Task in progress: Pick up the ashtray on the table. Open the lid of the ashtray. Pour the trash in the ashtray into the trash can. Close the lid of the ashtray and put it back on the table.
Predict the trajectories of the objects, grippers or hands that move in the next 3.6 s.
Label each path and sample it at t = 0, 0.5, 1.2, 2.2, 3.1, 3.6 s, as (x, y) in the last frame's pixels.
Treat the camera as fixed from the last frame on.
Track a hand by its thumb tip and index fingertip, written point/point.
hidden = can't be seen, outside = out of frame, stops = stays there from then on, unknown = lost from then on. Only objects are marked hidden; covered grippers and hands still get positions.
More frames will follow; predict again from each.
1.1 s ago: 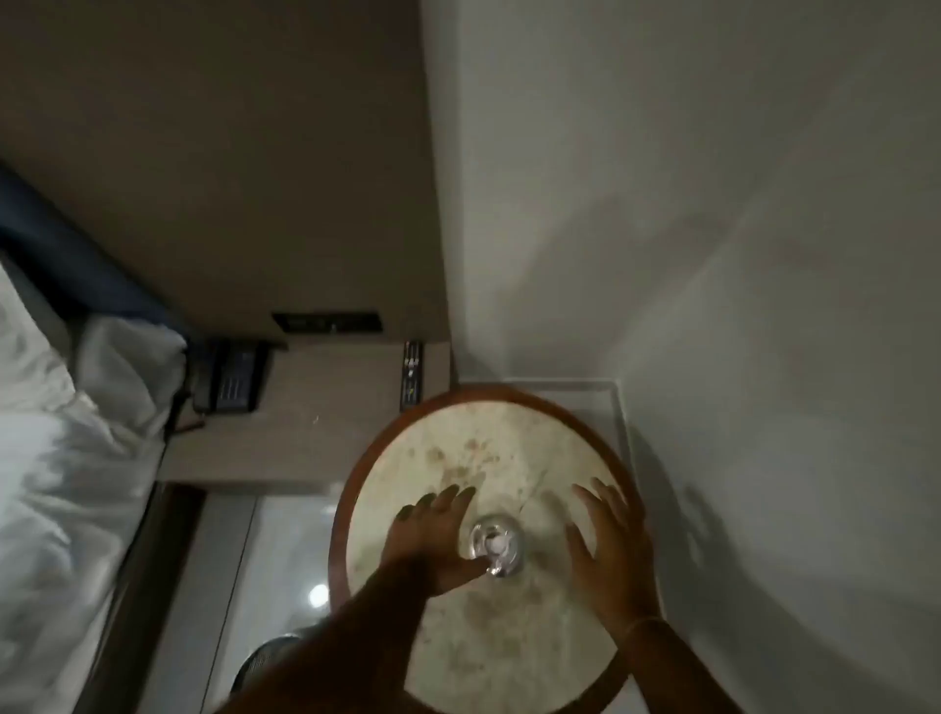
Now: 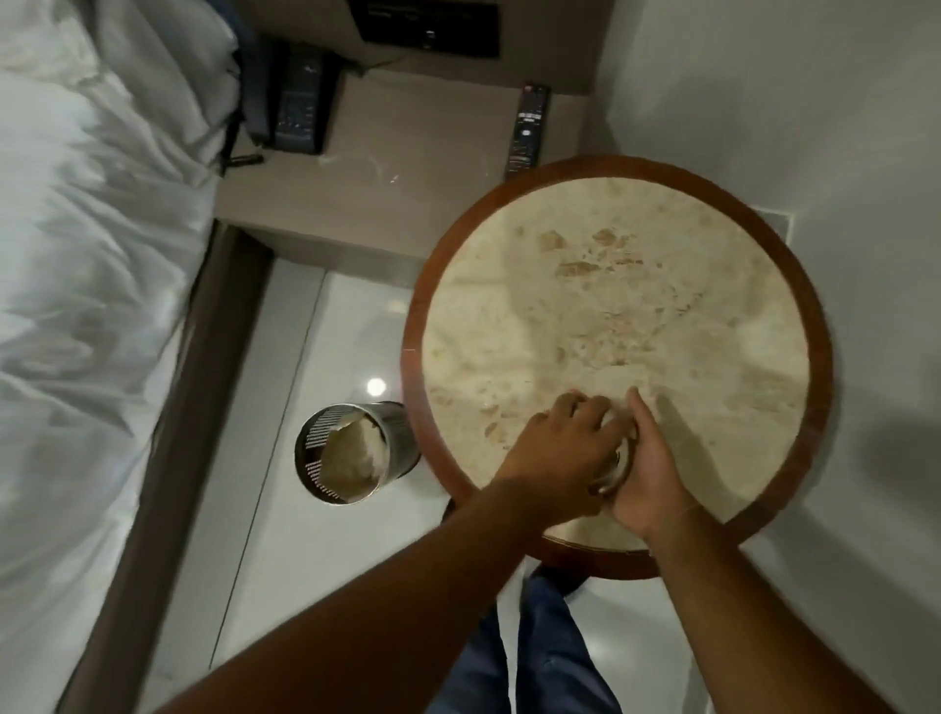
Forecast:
steel ashtray bowl: (619, 456) (451, 488) (341, 464) (305, 463) (468, 456) (627, 433)
ring-shaped steel ashtray lid: (609, 449) (402, 503) (228, 608) (221, 634) (434, 461) (617, 428)
left hand: (599, 495)/(625, 408) (435, 532)/(392, 446) (254, 592)/(191, 579) (245, 614)/(188, 608) (466, 489)/(429, 406) (635, 467)/(634, 381)
right hand: (630, 389)/(573, 405) (405, 445)/(385, 467) (307, 444)/(325, 442) (286, 484)/(298, 450) (457, 415)/(431, 438) (668, 425)/(615, 429)

